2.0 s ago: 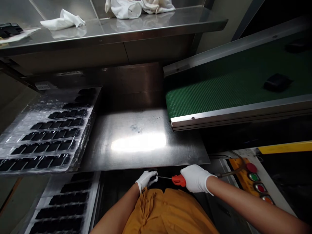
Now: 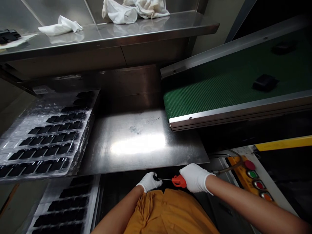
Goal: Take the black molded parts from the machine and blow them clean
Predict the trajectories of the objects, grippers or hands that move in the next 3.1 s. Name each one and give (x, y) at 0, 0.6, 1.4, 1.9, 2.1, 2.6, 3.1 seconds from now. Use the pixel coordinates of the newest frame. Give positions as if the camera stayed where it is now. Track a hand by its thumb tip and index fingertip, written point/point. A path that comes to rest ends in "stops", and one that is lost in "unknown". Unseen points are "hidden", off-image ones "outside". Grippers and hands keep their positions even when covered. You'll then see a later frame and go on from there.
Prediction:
orange air blow gun: (179, 181) (179, 180) (180, 179) (175, 185) (175, 184) (174, 184) (172, 183)
black molded part: (156, 177) (159, 179) (157, 178) (148, 176) stops
left hand: (161, 183)/(159, 180) (163, 189)/(165, 174) (158, 184)/(162, 176) (150, 169)/(148, 168) (149, 169)/(147, 168) stops
right hand: (190, 186)/(187, 182) (190, 186)/(188, 182) (191, 184)/(188, 180) (183, 185)/(181, 179) (182, 188)/(182, 184) (179, 191)/(181, 186) (175, 189)/(179, 185)

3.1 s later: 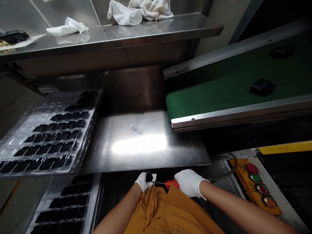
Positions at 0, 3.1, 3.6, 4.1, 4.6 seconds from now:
orange air blow gun: (173, 184) hidden hidden (221, 112) (218, 115)
black molded part: (149, 177) hidden hidden (133, 169) (130, 165)

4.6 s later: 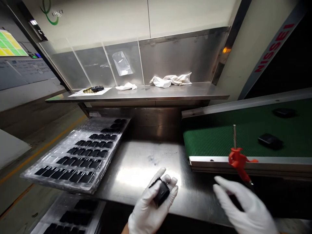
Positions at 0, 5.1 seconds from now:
left hand: (158, 184)/(162, 171) (198, 196)/(195, 192)

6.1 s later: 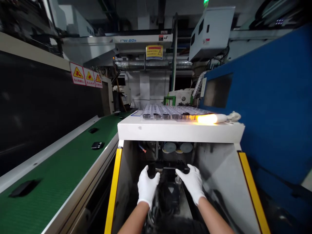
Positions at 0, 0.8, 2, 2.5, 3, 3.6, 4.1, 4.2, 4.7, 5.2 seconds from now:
black molded part: (184, 170) (180, 164) hidden hidden hidden hidden hidden hidden hidden hidden
black molded part: (23, 189) (23, 189) (23, 189) (23, 189) (23, 189) (23, 189) (23, 189) (23, 189) (9, 202) (40, 177)
right hand: (178, 169)/(188, 165) (175, 162)/(177, 162) unknown

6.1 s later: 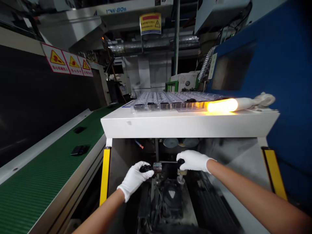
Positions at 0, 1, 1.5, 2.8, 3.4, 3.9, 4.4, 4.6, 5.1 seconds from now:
black molded part: (181, 162) (181, 160) (182, 161) (161, 163) (175, 166) (184, 162) (185, 164) (184, 166) hidden
black molded part: (145, 168) (157, 160) (156, 159) (154, 163) (157, 166) (158, 162) (158, 162) (158, 162) hidden
left hand: (153, 171)/(150, 167) (165, 160)/(162, 159) (165, 158)/(161, 159) (156, 163)/(156, 161) (152, 165)/(153, 163) (181, 162)/(180, 159) (181, 162)/(180, 159) (177, 174)/(175, 169) outside
right hand: (183, 168)/(178, 162) (177, 160)/(179, 159) (177, 160)/(181, 159) (163, 163)/(162, 162) (173, 164)/(172, 162) unknown

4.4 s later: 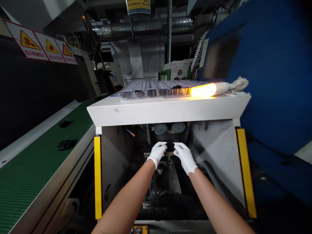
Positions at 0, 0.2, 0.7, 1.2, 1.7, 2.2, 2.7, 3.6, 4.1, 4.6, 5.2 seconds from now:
left hand: (167, 146)/(167, 143) (162, 155)/(162, 152) outside unknown
right hand: (174, 145)/(173, 143) (173, 166)/(170, 162) outside outside unknown

